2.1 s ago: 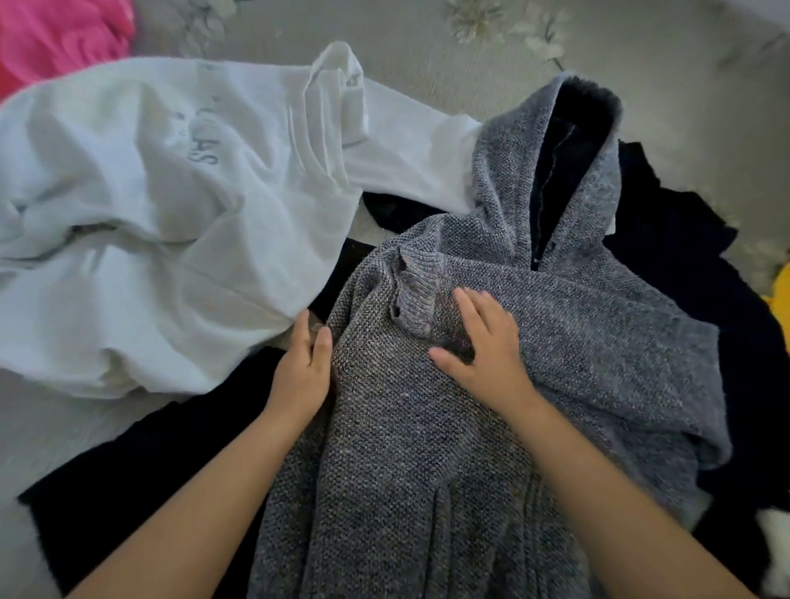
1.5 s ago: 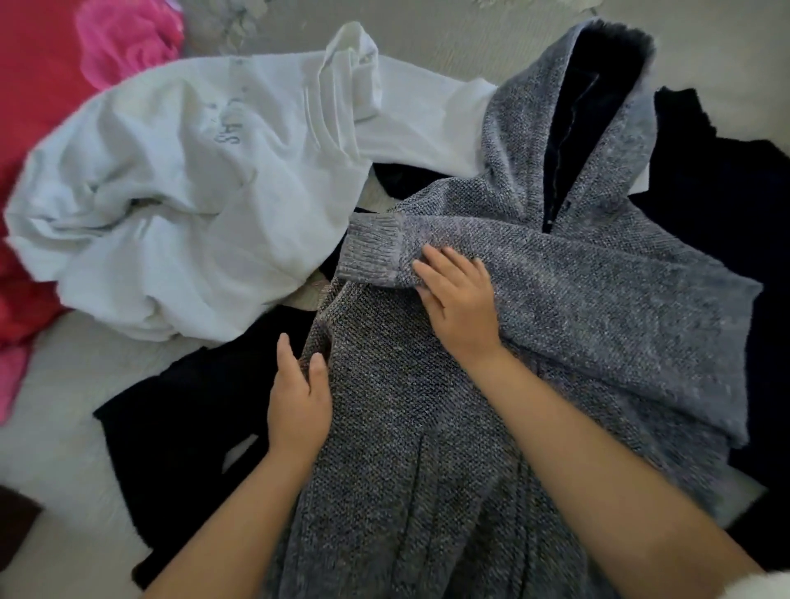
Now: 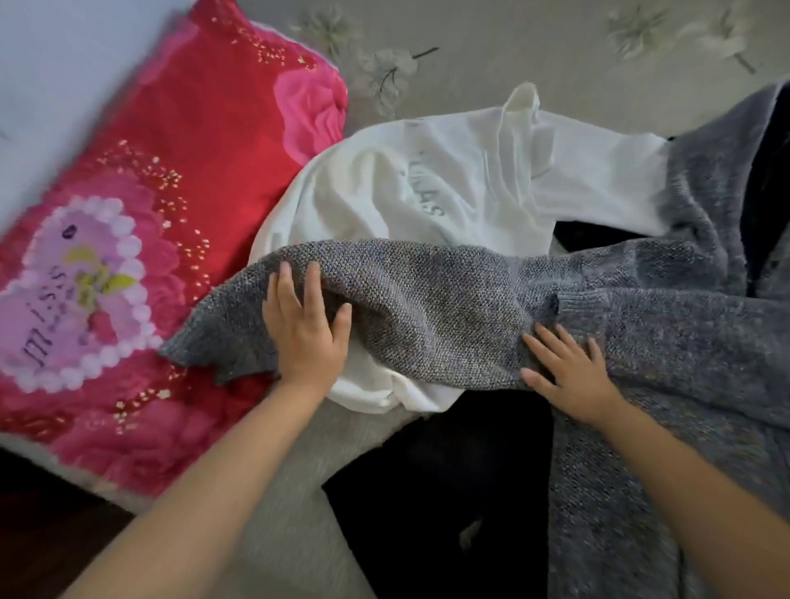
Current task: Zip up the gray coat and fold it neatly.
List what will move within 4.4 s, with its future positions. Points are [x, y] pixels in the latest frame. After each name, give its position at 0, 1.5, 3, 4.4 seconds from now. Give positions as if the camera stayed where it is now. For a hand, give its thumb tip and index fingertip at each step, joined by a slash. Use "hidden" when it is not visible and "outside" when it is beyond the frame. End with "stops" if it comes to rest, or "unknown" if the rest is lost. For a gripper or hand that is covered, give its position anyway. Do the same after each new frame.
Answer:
gray hooded knit coat: [691, 383] [560, 351] outside [754, 390]
left hand: [347, 297]/[311, 264] [270, 289]/[197, 277] outside [715, 256]/[699, 218]
right hand: [523, 374]/[520, 329] [397, 336]/[411, 297] outside outside

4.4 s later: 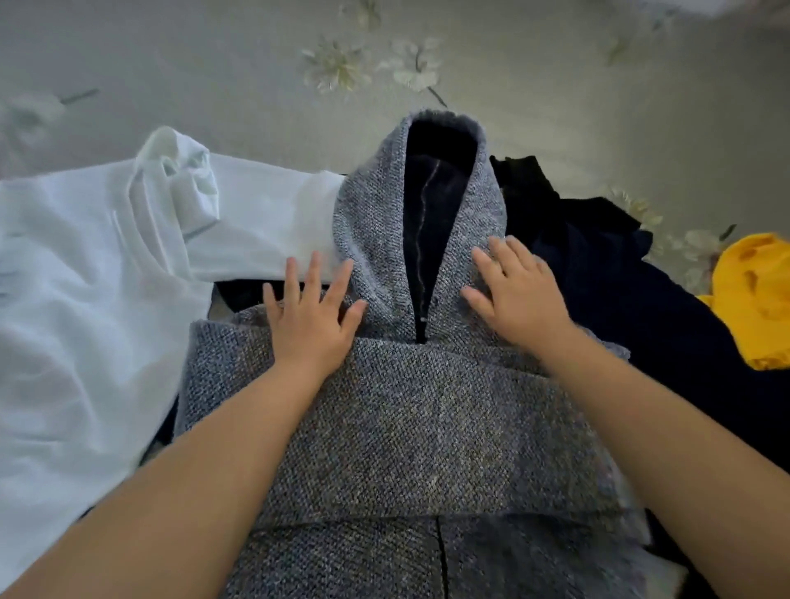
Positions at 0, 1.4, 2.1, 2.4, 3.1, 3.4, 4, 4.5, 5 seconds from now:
gray hooded knit coat: [420, 445] [436, 561] [443, 586] outside outside outside outside outside outside
left hand: [361, 299]/[347, 257] [334, 394]/[322, 313] [323, 479]/[351, 460] [360, 509]/[378, 498] outside outside outside outside outside
right hand: [461, 287]/[475, 259] [419, 515]/[421, 443] [474, 470]/[477, 446] [536, 460]/[520, 463] outside outside outside outside outside

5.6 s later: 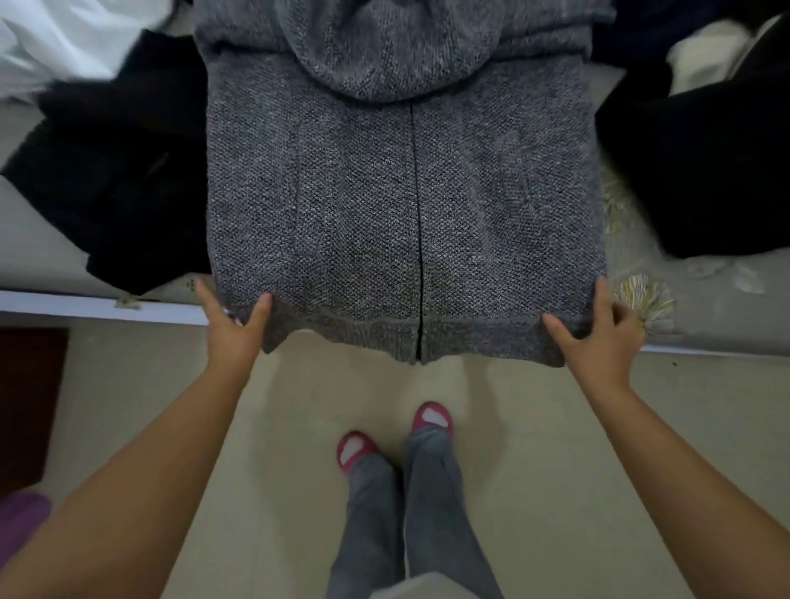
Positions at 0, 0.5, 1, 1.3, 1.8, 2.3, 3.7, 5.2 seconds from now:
gray hooded knit coat: [407, 148] [399, 146] [375, 241] [367, 216] outside outside [398, 39] outside
left hand: [264, 291]/[200, 270] [244, 286]/[179, 257] [173, 426]/[148, 349] [156, 322]/[119, 259] outside outside outside outside
right hand: [544, 310]/[602, 274] [558, 312]/[595, 255] [559, 445]/[590, 390] [583, 324]/[642, 273] outside outside outside outside

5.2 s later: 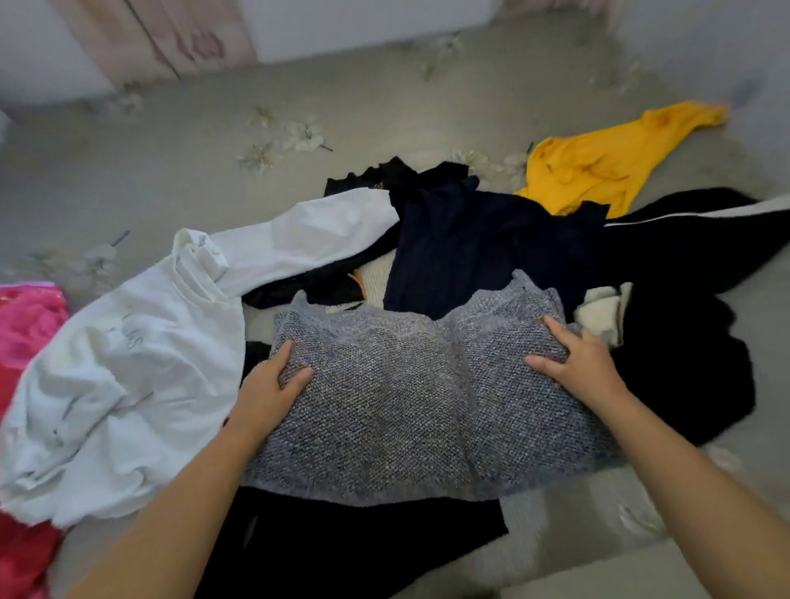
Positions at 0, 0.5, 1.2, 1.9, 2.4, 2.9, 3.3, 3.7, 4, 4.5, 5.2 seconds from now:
gray hooded knit coat: [432, 395] outside hidden hidden outside outside outside outside outside outside [556, 2]
left hand: [309, 367]/[289, 335] [623, 378]/[594, 261] unknown
right hand: [520, 358]/[542, 315] outside unknown

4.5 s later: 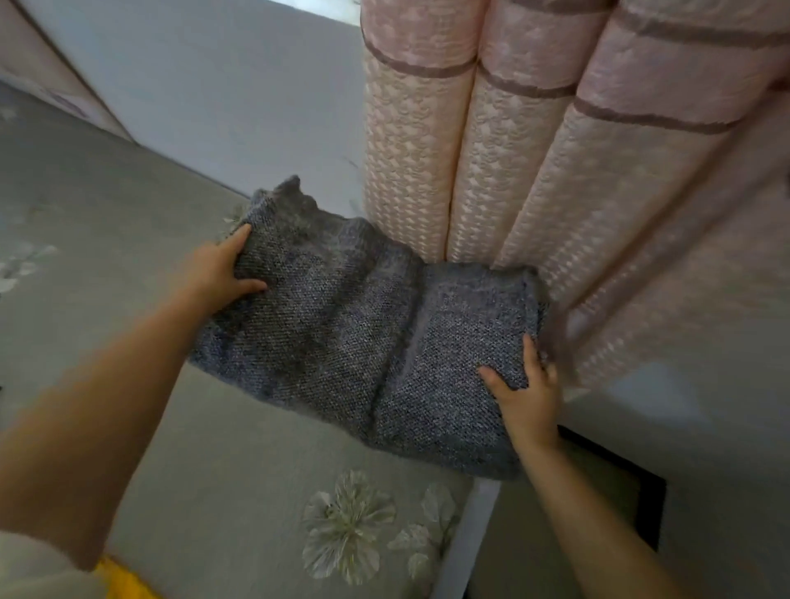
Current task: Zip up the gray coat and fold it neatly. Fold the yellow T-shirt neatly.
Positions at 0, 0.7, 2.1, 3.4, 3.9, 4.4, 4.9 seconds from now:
gray hooded knit coat: [377, 340] [377, 328] [295, 482] stops
yellow T-shirt: [121, 583] [121, 583] [121, 583] outside outside [58, 493] [62, 518]
left hand: [263, 283]/[242, 220] [380, 398]/[358, 366] outside outside outside outside outside
right hand: [479, 371]/[526, 338] [428, 403]/[440, 375] outside outside outside outside outside

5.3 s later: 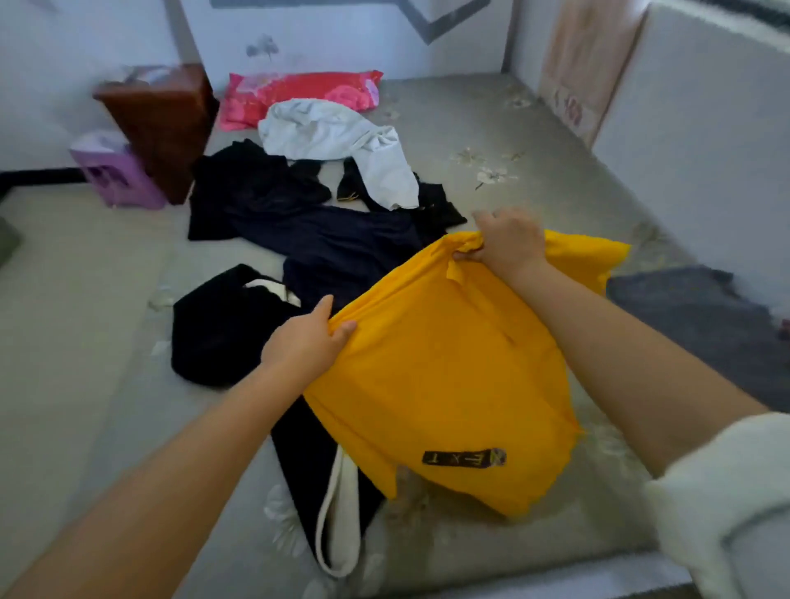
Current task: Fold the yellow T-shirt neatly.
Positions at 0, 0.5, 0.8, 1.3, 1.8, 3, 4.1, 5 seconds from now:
yellow T-shirt: [451, 377] [298, 495] [325, 505] [406, 478] [429, 454] [618, 558] [605, 397] [508, 364]
left hand: [353, 315]/[328, 285] [256, 489]/[235, 451] [357, 433]/[345, 395] [405, 394]/[403, 366] [423, 382]/[432, 371] [622, 300]/[510, 49] [528, 283]/[492, 262] [451, 306]/[432, 294]
right hand: [453, 250]/[483, 218] [372, 447]/[394, 419] [436, 496]/[466, 465] [519, 475]/[542, 465] [503, 457]/[510, 433] outside [630, 283]/[630, 261] [578, 307]/[589, 301]

